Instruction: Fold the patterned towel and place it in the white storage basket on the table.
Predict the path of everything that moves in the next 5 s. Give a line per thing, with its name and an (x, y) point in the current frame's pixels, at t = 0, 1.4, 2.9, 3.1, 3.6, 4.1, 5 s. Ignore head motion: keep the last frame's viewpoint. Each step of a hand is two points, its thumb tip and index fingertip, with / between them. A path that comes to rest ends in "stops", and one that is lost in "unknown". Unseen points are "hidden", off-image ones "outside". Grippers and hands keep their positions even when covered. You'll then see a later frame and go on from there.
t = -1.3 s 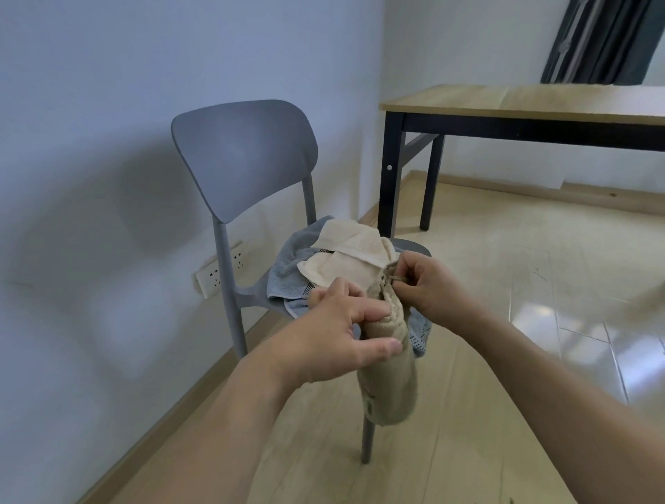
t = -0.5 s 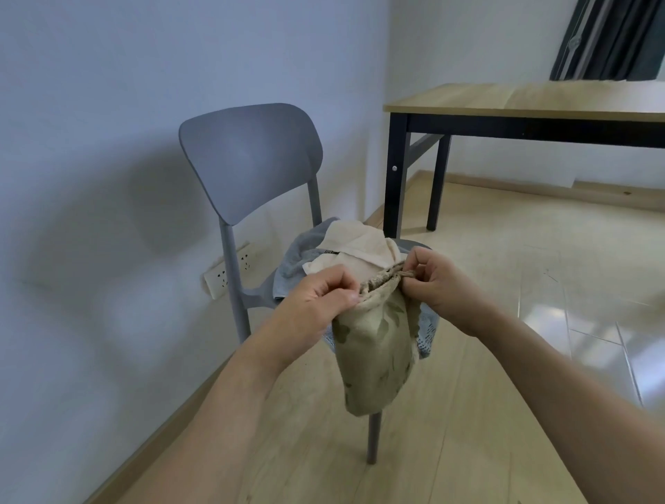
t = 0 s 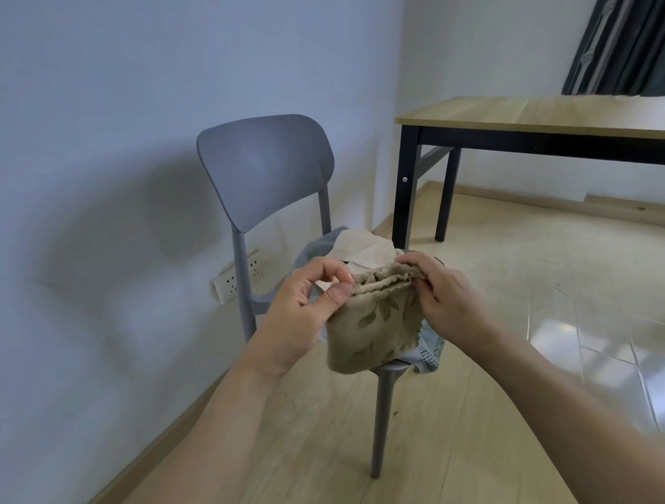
beige leaf-patterned towel: (372, 320) (374, 324) (396, 345) (395, 350) (387, 311) (353, 318) (377, 325)
left hand: (349, 281)/(357, 286) (358, 301)/(345, 309) (370, 327)/(367, 350) (369, 345)/(353, 340) (374, 319)/(366, 278) (332, 270)/(337, 280) (361, 343)/(360, 338)
right hand: (416, 275)/(395, 259) (413, 276)/(396, 262) (413, 284)/(391, 281) (416, 290)/(391, 286) (384, 281)/(378, 240) (394, 323)/(364, 297) (397, 339)/(399, 332)

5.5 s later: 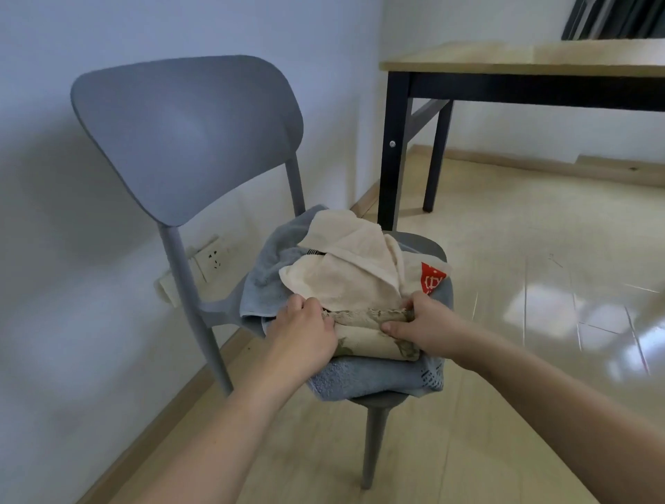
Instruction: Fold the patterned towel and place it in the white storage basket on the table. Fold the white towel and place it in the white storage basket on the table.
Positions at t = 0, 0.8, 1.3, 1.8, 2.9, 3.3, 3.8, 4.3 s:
beige leaf-patterned towel: (368, 334) outside hidden hidden outside outside outside outside
left hand: (328, 309)/(318, 312) outside outside outside outside outside outside outside
right hand: (378, 325)/(394, 313) outside outside outside outside outside outside outside

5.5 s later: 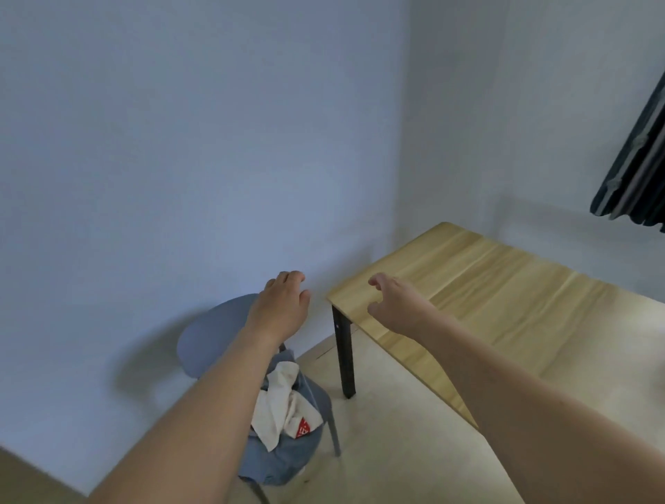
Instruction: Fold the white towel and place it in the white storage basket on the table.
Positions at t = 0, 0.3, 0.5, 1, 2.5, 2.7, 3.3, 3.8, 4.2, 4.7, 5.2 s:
white towel with red logo: (282, 408) (282, 408) (282, 408) (282, 408) (144, 468) (104, 491) outside outside outside outside outside
left hand: (305, 287)/(301, 275) (227, 291)/(231, 289) (211, 306)/(215, 305) (247, 354)/(249, 357) (117, 383)/(118, 374) (59, 405)/(61, 405) (3, 472)/(32, 445) outside outside outside outside
right hand: (373, 302)/(369, 277) (286, 301)/(292, 282) (276, 309)/(281, 295) (276, 362)/(280, 353) (168, 401)/(173, 414) (143, 417)/(134, 409) (12, 426)/(38, 415) (73, 406)/(89, 414) (34, 453)/(24, 448) outside outside

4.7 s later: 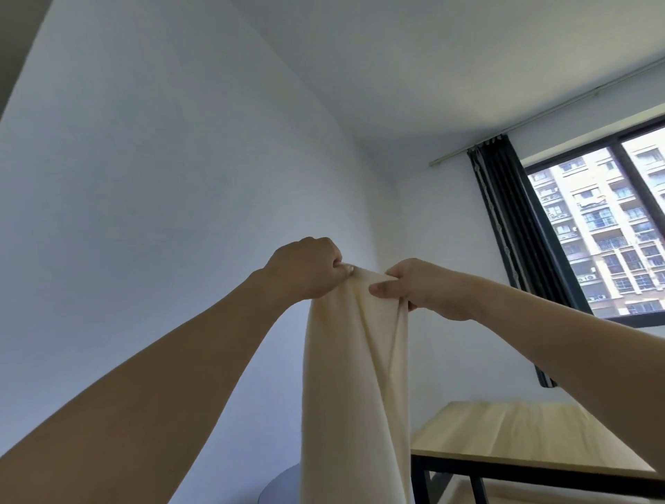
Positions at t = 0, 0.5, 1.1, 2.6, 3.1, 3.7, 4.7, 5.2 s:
white towel with red logo: (355, 390) (409, 386) (361, 417) outside outside outside outside outside
left hand: (351, 263)/(323, 273) (344, 269)/(313, 288) (323, 327)/(323, 333) outside outside outside (363, 484)/(355, 482) outside
right hand: (369, 288)/(378, 304) (412, 269)/(404, 277) (392, 337)/(389, 340) outside outside outside outside/(416, 496) outside

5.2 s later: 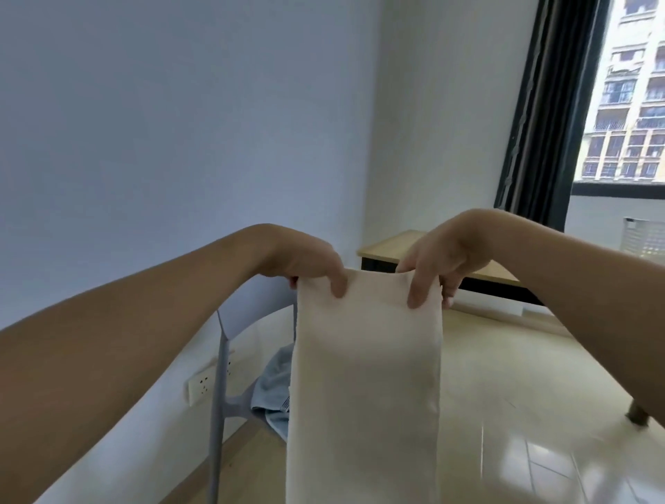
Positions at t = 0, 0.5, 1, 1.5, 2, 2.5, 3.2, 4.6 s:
white towel with red logo: (366, 385) (349, 313) (341, 409) (343, 402) (338, 352) (343, 409) (346, 400) (403, 293)
left hand: (342, 296)/(338, 300) (326, 273)/(319, 270) (323, 425)/(316, 420) (323, 376)/(320, 373) (319, 338)/(317, 334) (319, 408)/(316, 405) (320, 376)/(312, 382) (377, 277)/(379, 286)
right hand: (418, 309)/(398, 307) (389, 288)/(395, 283) (376, 431)/(375, 419) (364, 385)/(364, 378) (367, 345)/(367, 339) (367, 416)/(370, 410) (361, 381)/(368, 382) (419, 286)/(419, 298)

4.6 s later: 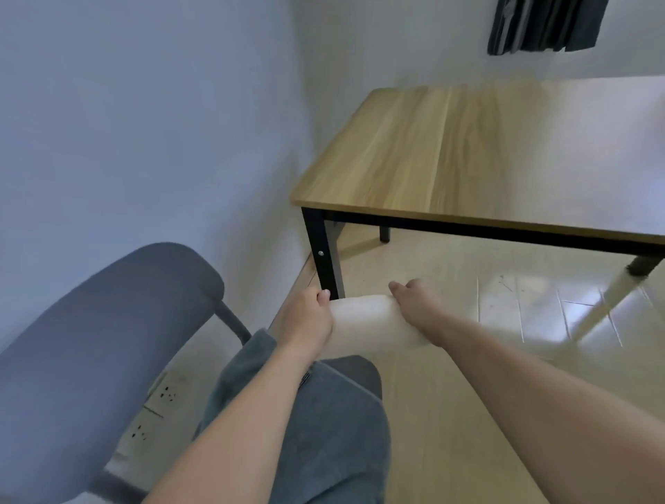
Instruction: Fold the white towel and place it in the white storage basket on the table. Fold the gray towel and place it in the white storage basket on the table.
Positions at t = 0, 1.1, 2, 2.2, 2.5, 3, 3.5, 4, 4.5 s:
white towel with red logo: (369, 325) hidden outside outside outside outside outside stops
left hand: (321, 287)/(327, 307) outside outside outside outside outside outside outside outside
right hand: (396, 280)/(397, 297) outside outside outside outside outside outside outside outside

